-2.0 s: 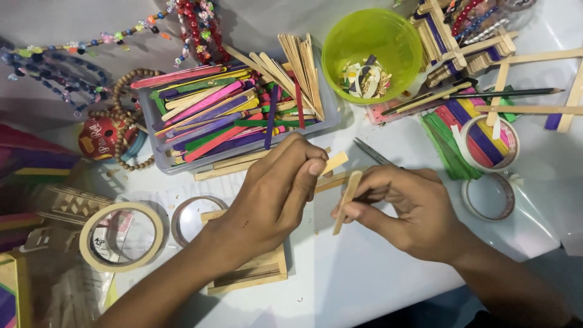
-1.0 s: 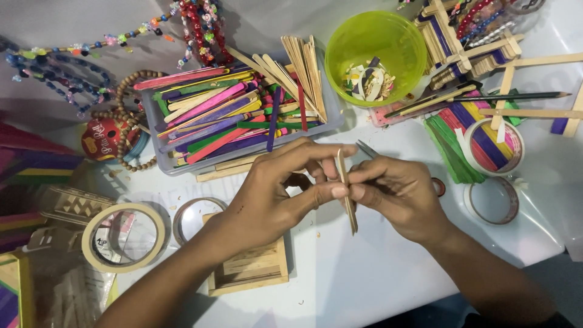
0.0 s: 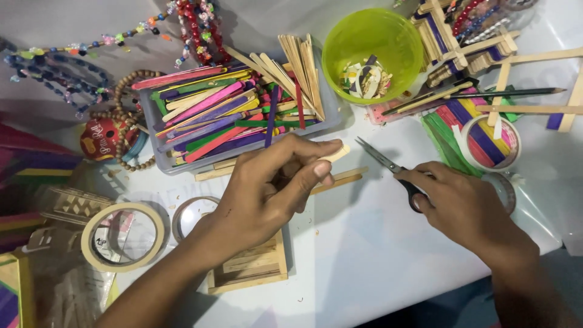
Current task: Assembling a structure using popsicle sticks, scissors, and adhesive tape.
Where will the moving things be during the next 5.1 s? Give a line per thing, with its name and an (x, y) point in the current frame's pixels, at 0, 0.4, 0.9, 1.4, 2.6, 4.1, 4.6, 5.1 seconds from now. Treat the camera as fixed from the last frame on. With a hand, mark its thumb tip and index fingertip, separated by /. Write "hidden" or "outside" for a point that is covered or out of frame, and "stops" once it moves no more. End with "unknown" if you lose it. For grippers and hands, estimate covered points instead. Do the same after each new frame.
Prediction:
black-handled scissors: (399, 172) (428, 185) (378, 200) (376, 192) (372, 190) (393, 172) stops
pale square-ended popsicle stick: (321, 162) (325, 170) (332, 180) (332, 179) (341, 194) (318, 166) (328, 178) (318, 167)
pale wooden popsicle stick: (324, 160) (330, 168) (336, 179) (335, 178) (343, 193) (318, 166) (328, 178) (318, 167)
left hand: (323, 169)/(336, 149) (328, 178)/(342, 156) (336, 191)/(351, 169) (335, 188)/(353, 164) (343, 201)/(361, 181) (321, 169)/(301, 143) (334, 186)/(313, 154) (307, 148)/(279, 125)
right hand: (422, 200)/(402, 174) (431, 221)/(427, 172) (390, 253)/(379, 186) (380, 241)/(379, 178) (371, 238)/(374, 172) (336, 192)/(330, 193) (336, 196)/(330, 201) (340, 208)/(348, 195)

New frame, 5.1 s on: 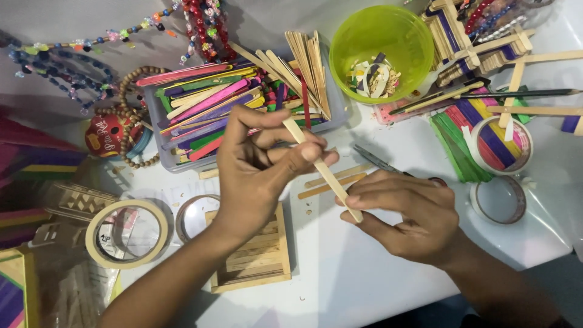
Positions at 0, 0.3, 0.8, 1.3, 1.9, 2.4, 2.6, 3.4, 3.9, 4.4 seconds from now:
black-handled scissors: (397, 172) (397, 172) (397, 172) (397, 172) (397, 172) (397, 172) (397, 172) (400, 178) (407, 181) (428, 212)
pale square-ended popsicle stick: (322, 169) (317, 168) (327, 187) (332, 176) (367, 181) (364, 194) (363, 192) (344, 188) (347, 194) (346, 209)
pale wooden popsicle stick: (322, 169) (317, 168) (327, 187) (335, 176) (368, 180) (365, 191) (364, 189) (347, 184) (350, 191) (350, 206)
left hand: (311, 150)/(284, 126) (307, 166)/(274, 135) (335, 209)/(302, 180) (328, 187)/(298, 176) (347, 204)/(352, 198) (359, 211)/(359, 198) (359, 210)/(360, 199) (346, 196)/(353, 189) (344, 204)/(358, 184) (341, 216)/(365, 189)
right hand: (344, 211)/(352, 198) (351, 219)/(358, 188) (346, 203)/(352, 183) (368, 186)/(374, 172) (372, 188)/(379, 150) (375, 168)/(371, 144) (375, 168)/(370, 146) (413, 199)/(395, 174) (432, 207)/(411, 175) (432, 267)/(417, 184)

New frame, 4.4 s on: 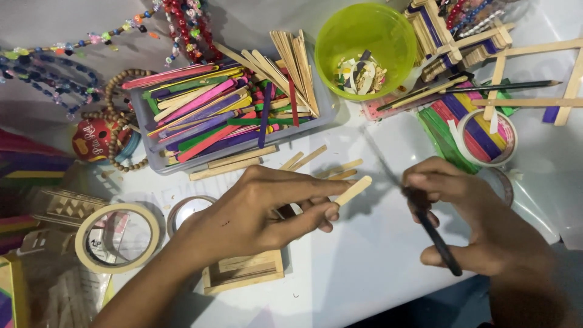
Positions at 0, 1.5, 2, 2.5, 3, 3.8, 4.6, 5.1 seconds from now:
black-handled scissors: (414, 205) (381, 207) (379, 207) (378, 205) (401, 186) (395, 174) (351, 138) (351, 138)
pale square-ended popsicle stick: (333, 204) (317, 216) (315, 216) (315, 215) (317, 208) (313, 192) (328, 174) (286, 141)
pale wooden popsicle stick: (337, 201) (315, 214) (314, 214) (313, 213) (315, 207) (310, 191) (329, 171) (291, 158)
left hand: (328, 211)/(351, 184) (319, 220)/(352, 190) (320, 222)/(352, 195) (317, 219)/(352, 192) (316, 219)/(346, 188) (306, 199)/(315, 189) (321, 192)/(315, 178) (275, 156)/(274, 147)
right hand: (422, 260)/(406, 178) (399, 257)/(360, 181) (394, 257)/(363, 183) (389, 253)/(361, 181) (389, 213)/(382, 143) (422, 202)/(420, 203) (337, 172)/(343, 159) (337, 162)/(342, 146)

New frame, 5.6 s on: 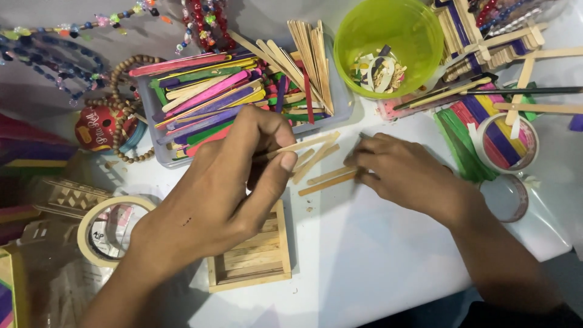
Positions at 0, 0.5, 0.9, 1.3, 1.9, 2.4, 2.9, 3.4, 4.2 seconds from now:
black-handled scissors: (363, 138) (363, 138) (363, 138) (363, 138) (409, 169) (418, 142) (382, 165) (388, 167) (389, 166)
pale square-ended popsicle stick: (296, 147) (294, 134) (278, 125) (313, 148) (325, 166) (321, 137) (320, 152) (321, 156) (318, 153)
orange-tan popsicle stick: (328, 183) (346, 168) (361, 178) (356, 174) (396, 189) hidden hidden hidden (405, 146)
plain wooden popsicle stick: (333, 174) (344, 167) (346, 168) (343, 173) (339, 180) stops
left hand: (289, 157)/(283, 151) (311, 153)/(295, 154) (297, 134)/(297, 140) (342, 163)/(345, 155) (338, 172)/(359, 145) (327, 143)/(371, 105) (324, 156)/(365, 126) (331, 154)/(365, 127) (322, 154)/(367, 124)
right hand: (360, 175)/(352, 167) (362, 179)/(365, 180) (367, 179)/(367, 178) (341, 196)/(345, 187) (430, 192)/(415, 168) (410, 205)/(408, 124) (380, 213)/(376, 120) (381, 209)/(384, 125) (381, 208)/(382, 129)

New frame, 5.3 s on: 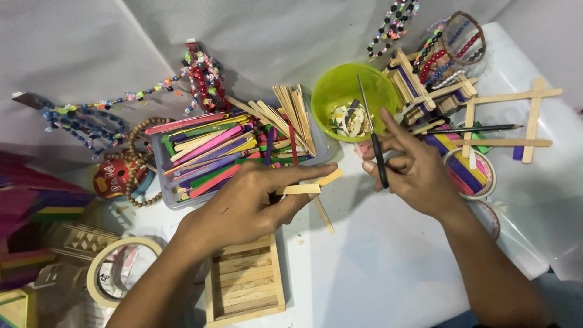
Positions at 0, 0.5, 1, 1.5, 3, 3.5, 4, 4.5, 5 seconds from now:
black-handled scissors: (374, 138) (377, 180) (358, 202) (368, 204) stops
pale square-ended popsicle stick: (300, 190) (292, 182) (304, 192) (340, 188) (343, 222) (339, 230) (355, 219) (327, 181) (315, 180)
orange-tan popsicle stick: (319, 183) (311, 170) (321, 175) (342, 188) (345, 222) (339, 230) (355, 219) (328, 182) (316, 183)
left hand: (307, 196)/(334, 170) (299, 184)/(321, 169) (316, 195)/(327, 179) (335, 214)/(348, 179) (350, 225)/(357, 246) (351, 225)/(355, 248) (349, 223)/(349, 234) (314, 177)/(331, 169) (306, 168)/(325, 173)
right hand: (368, 169)/(385, 108) (375, 209)/(381, 179) (363, 214)/(353, 190) (372, 187)/(367, 182) (353, 221)/(362, 194) (356, 221)/(370, 207) (355, 225)/(367, 215) (357, 218)/(357, 230) (338, 224)/(341, 222)

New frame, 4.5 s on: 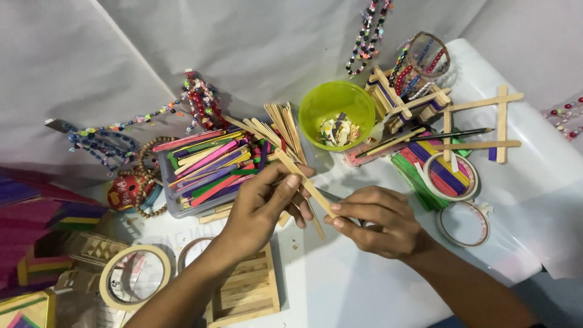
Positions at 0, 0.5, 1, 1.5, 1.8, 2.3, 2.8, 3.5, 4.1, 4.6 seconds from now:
black-handled scissors: (357, 217) (355, 214) (354, 212) (354, 210) (360, 214) (350, 171) (335, 197) (338, 201) (337, 199) (336, 196)
pale square-ended popsicle stick: (306, 183) (296, 183) (299, 185) (295, 196) (296, 205) (274, 183) (287, 184) (293, 187) stops
orange-tan popsicle stick: (307, 184) (297, 185) (300, 186) (296, 195) (298, 203) (275, 181) (288, 183) (295, 186) stops
left hand: (294, 180)/(312, 174) (287, 172)/(306, 177) (292, 173)/(311, 181) (295, 196)/(299, 209) (294, 211)/(294, 218) (268, 188)/(275, 203) (284, 189)/(303, 172) (288, 191)/(307, 179) stops
right hand: (334, 215)/(333, 225) (320, 223)/(320, 219) (323, 224)/(321, 225) (371, 225)/(357, 211) (380, 235)/(374, 218) (357, 226)/(342, 154) (341, 238)/(322, 168) (345, 239)/(325, 171) (344, 236)/(326, 168) (338, 234)/(326, 166)

